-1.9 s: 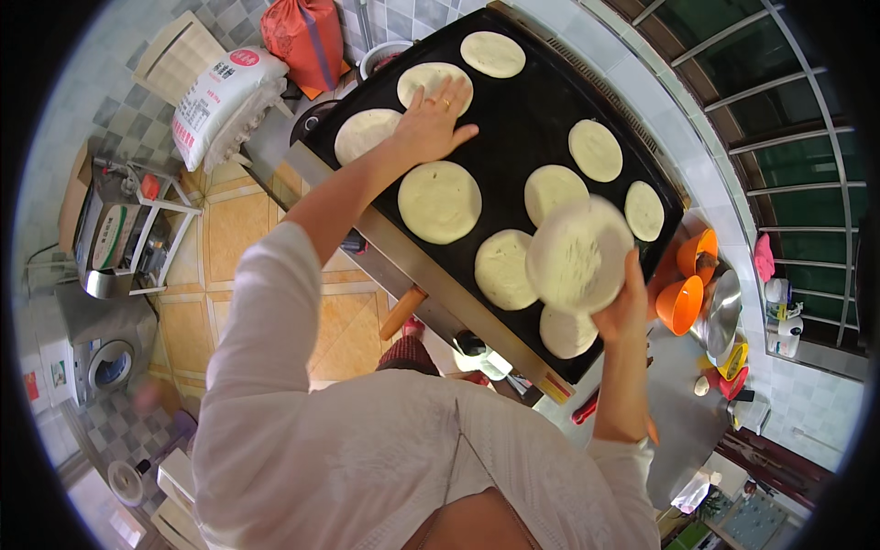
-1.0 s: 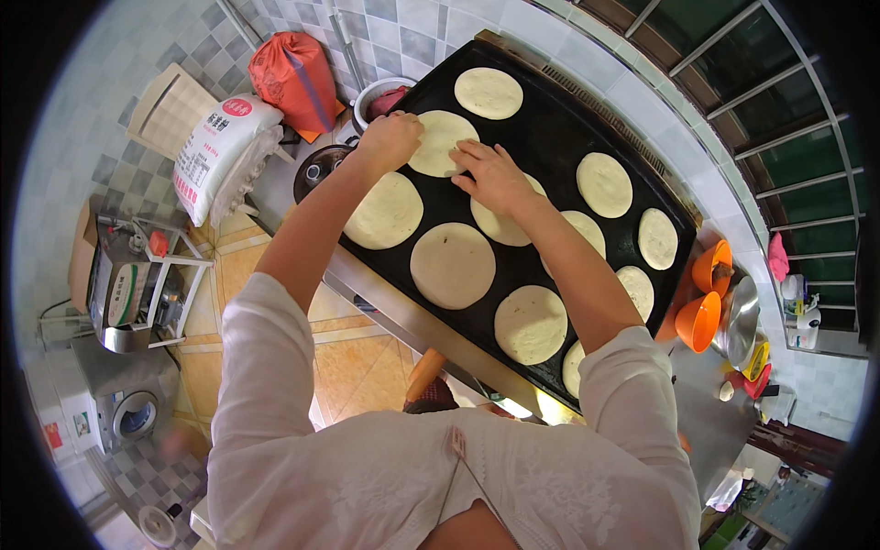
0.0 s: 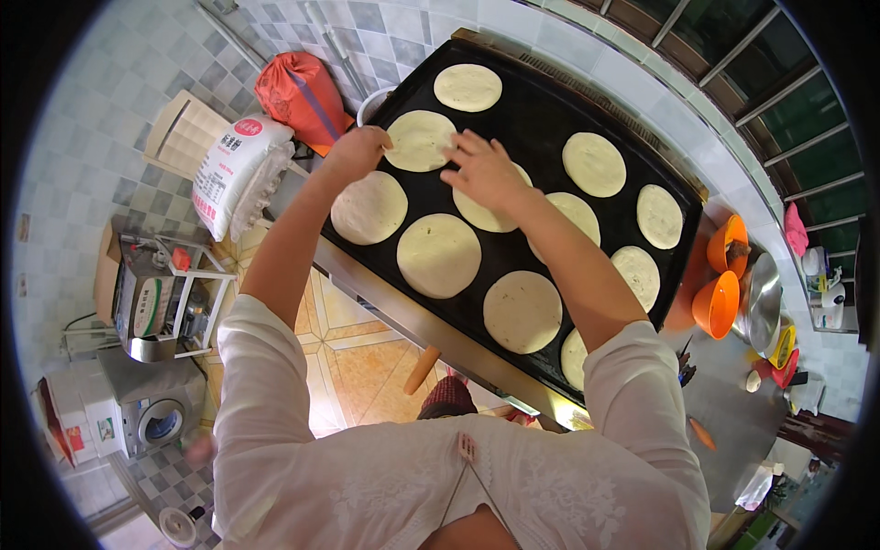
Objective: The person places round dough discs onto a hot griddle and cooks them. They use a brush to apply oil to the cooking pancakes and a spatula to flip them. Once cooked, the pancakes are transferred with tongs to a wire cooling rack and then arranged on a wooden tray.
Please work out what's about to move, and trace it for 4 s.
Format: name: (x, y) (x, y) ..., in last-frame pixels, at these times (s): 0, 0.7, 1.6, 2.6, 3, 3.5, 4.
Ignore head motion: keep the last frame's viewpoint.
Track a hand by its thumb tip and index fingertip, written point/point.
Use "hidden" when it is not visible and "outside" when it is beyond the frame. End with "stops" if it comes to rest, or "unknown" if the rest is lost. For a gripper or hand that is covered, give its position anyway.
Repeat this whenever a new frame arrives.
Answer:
round dough pancake: (419, 140) (444, 150) stops
round dough pancake: hidden (757, 396) (682, 438) (685, 432) (687, 431) (679, 439) (676, 434)
tapered wooden rolling pin: (701, 433) (704, 437) (710, 434) (699, 431) (699, 432) (680, 469) (669, 452)
left hand: (379, 146)/(387, 143) (738, 382)/(749, 377) (671, 441)/(681, 426) (690, 401)/(698, 378) (690, 405)/(700, 382) (679, 430)/(670, 425) (666, 427)/(678, 402)
right hand: (448, 174)/(450, 148) (693, 430)/(721, 418) (698, 431)/(708, 421) (699, 421)/(715, 408) (697, 423)/(713, 410) (678, 477)/(686, 464) (655, 463)/(672, 446)

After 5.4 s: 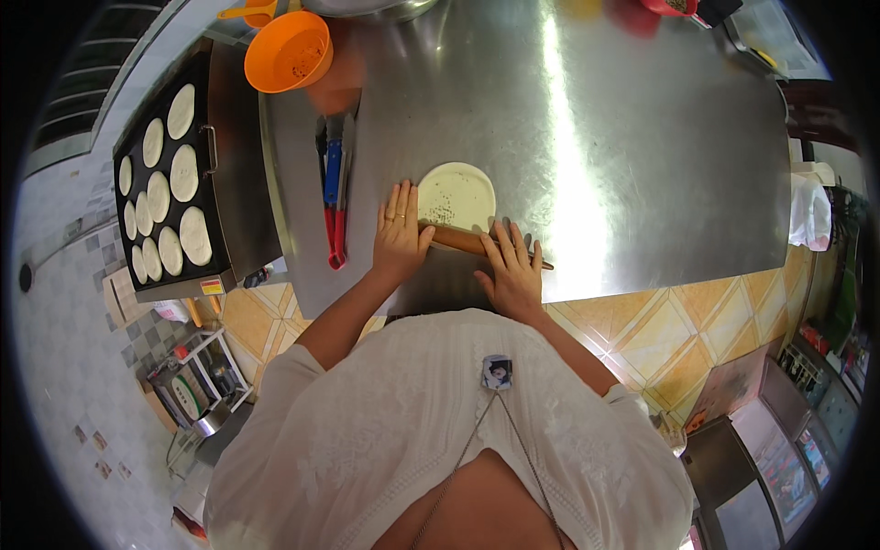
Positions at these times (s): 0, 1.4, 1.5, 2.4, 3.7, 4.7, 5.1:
round dough pancake: (125, 175) (125, 175) (125, 175) (125, 175) (141, 153) (135, 163) (136, 163)
round dough pancake: (455, 201) (453, 214) (453, 213) (451, 227) (109, 184) (135, 162) (135, 162)
tapered wooden rolling pin: (469, 242) (463, 245) (463, 248) (498, 160) hidden (498, 155) (498, 155)
left hand: (432, 214)/(411, 177) (431, 225)/(419, 183) (429, 232)/(417, 189) (434, 213)/(435, 201) (158, 155)/(148, 138) (134, 171)/(130, 158) (129, 173)/(129, 158)
right hand: (480, 275)/(484, 236) (466, 273)/(481, 234) (470, 273)/(484, 235) (491, 195)/(481, 162) (100, 182)/(109, 164) (140, 166)/(136, 155) (142, 162)/(140, 151)

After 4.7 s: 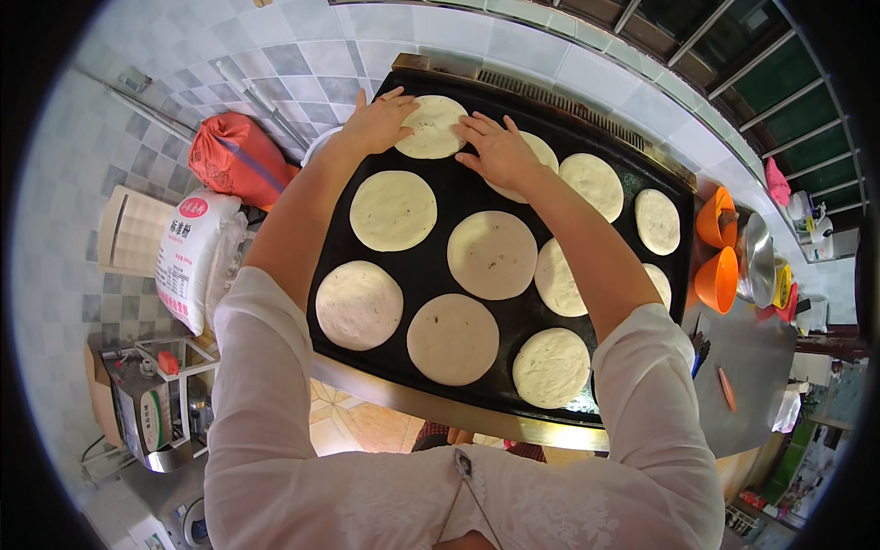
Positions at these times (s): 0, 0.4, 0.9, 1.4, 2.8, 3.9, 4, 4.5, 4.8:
yellow-handled oil brush: (721, 216) (721, 216) (721, 216) (721, 216) (721, 216) (721, 216) (721, 216) (721, 215) (754, 253)
left hand: (406, 130)/(413, 105) (390, 120)/(408, 102) (370, 208)/(376, 198) (355, 206)/(359, 191) (495, 212)/(505, 167) (587, 225)/(597, 188) (592, 234)/(603, 197) (454, 490)/(419, 452) (487, 471)/(464, 432)
right hand: (463, 151)/(461, 126) (466, 148)/(462, 127) (443, 241)/(434, 217) (437, 240)/(427, 210) (590, 245)/(601, 213) (732, 269)/(737, 260) (738, 268)/(743, 260) (725, 201)/(728, 201) (762, 244)/(761, 249)

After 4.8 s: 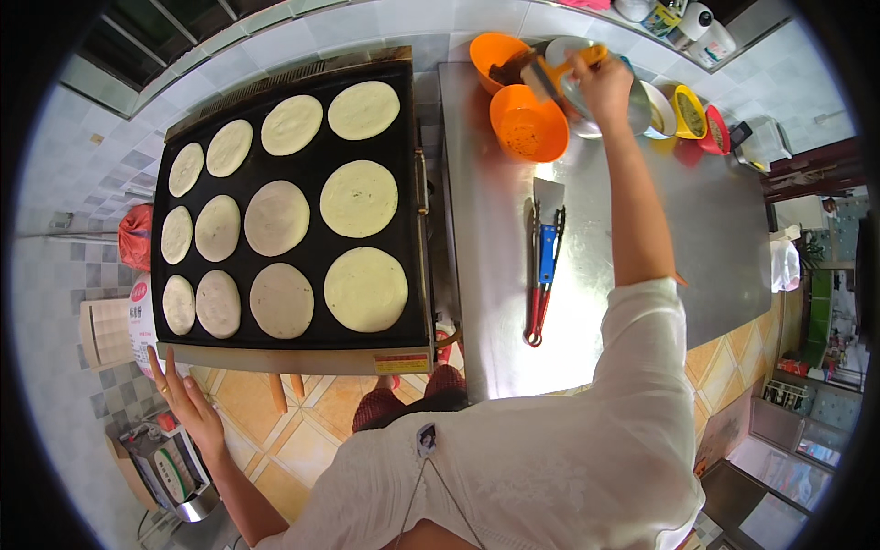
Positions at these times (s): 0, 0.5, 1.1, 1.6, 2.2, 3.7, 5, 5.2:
yellow-handled oil brush: (555, 74) (568, 99) (466, 57) (323, 63) (246, 177) (335, 201) (339, 164) (364, 99)
left hand: (183, 375)/(167, 347) (184, 384)/(168, 355) (178, 401)/(166, 380) (180, 437)/(170, 423) (178, 424)/(169, 412) (202, 436)/(189, 423) (191, 411)/(176, 397) (197, 417)/(183, 405)
right hand: (564, 58)/(575, 67) (565, 89)/(573, 89) (514, 54)/(513, 57) (357, 37)/(360, 43) (262, 135)/(270, 136) (353, 163)/(354, 169) (362, 128)/(363, 129) (389, 76)/(391, 78)

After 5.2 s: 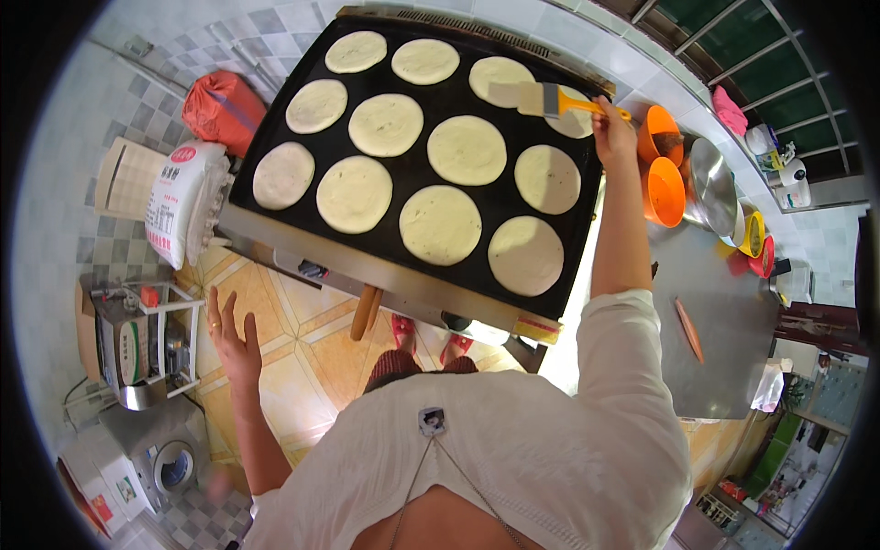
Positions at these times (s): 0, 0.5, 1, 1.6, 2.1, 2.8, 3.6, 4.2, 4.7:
yellow-handled oil brush: (564, 102) (500, 55) (694, 138) (668, 149) (662, 145) stops
blue-handled metal spatula: hidden hidden (643, 279) (643, 279) (641, 269) (583, 156) (544, 130) (505, 91) (462, 174)
left hand: (245, 314)/(233, 293) (255, 315)/(242, 293) (261, 320)/(251, 300) (305, 308)/(299, 276) (366, 270)/(377, 237) (502, 78)/(509, 63) (482, 37)/(462, 42) (414, 28)/(428, 33) (394, 93)/(401, 77)
right hand: (596, 99)/(594, 101) (535, 49)/(533, 56) (700, 145)/(700, 141) (687, 166)/(694, 154) (632, 281)/(631, 282) (599, 204)/(604, 202) (558, 168)/(569, 172) (521, 130)/(534, 135) (492, 205)/(506, 200)

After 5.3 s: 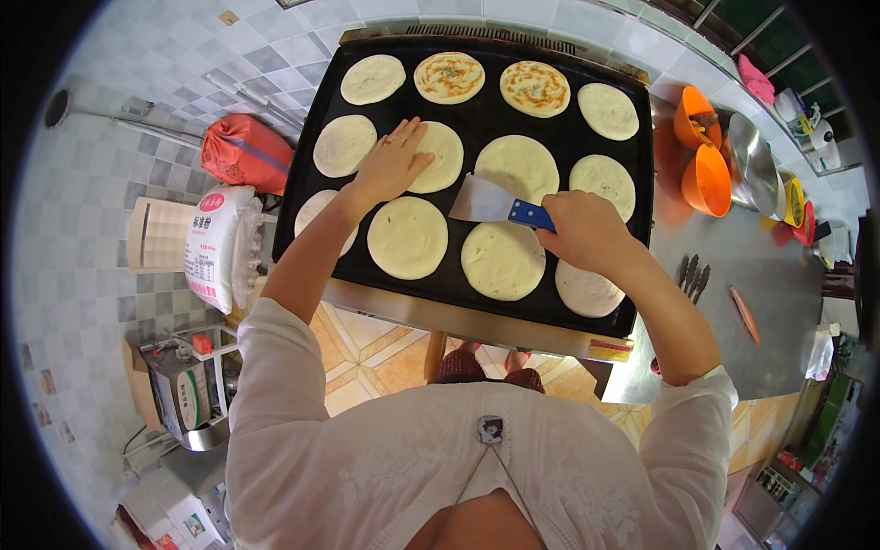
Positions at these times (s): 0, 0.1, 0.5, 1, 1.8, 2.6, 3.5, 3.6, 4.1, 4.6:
round dough pancake: (429, 157) (429, 157) (412, 153) stops
blue-handled metal spatula: (509, 208) (502, 207) (553, 174) (616, 245) (629, 256) (617, 262) (586, 243) (620, 254) (734, 305) (713, 284)
left hand: (427, 156)/(421, 127) (426, 154)/(419, 127) (389, 113)/(411, 121) (485, 139)/(487, 117) (477, 127)/(475, 116) (494, 216)/(497, 221) (390, 224)/(401, 221) (393, 217)/(392, 225) (510, 221)/(499, 181) (497, 276)/(484, 238)
right hand: (548, 231)/(560, 224) (540, 227)/(551, 220) (597, 213)/(602, 202) (643, 271)/(648, 262) (652, 282)/(654, 265) (643, 288)/(644, 268) (621, 273)/(624, 254) (650, 286)/(656, 269) (718, 314)/(721, 323) (714, 202)/(725, 183)

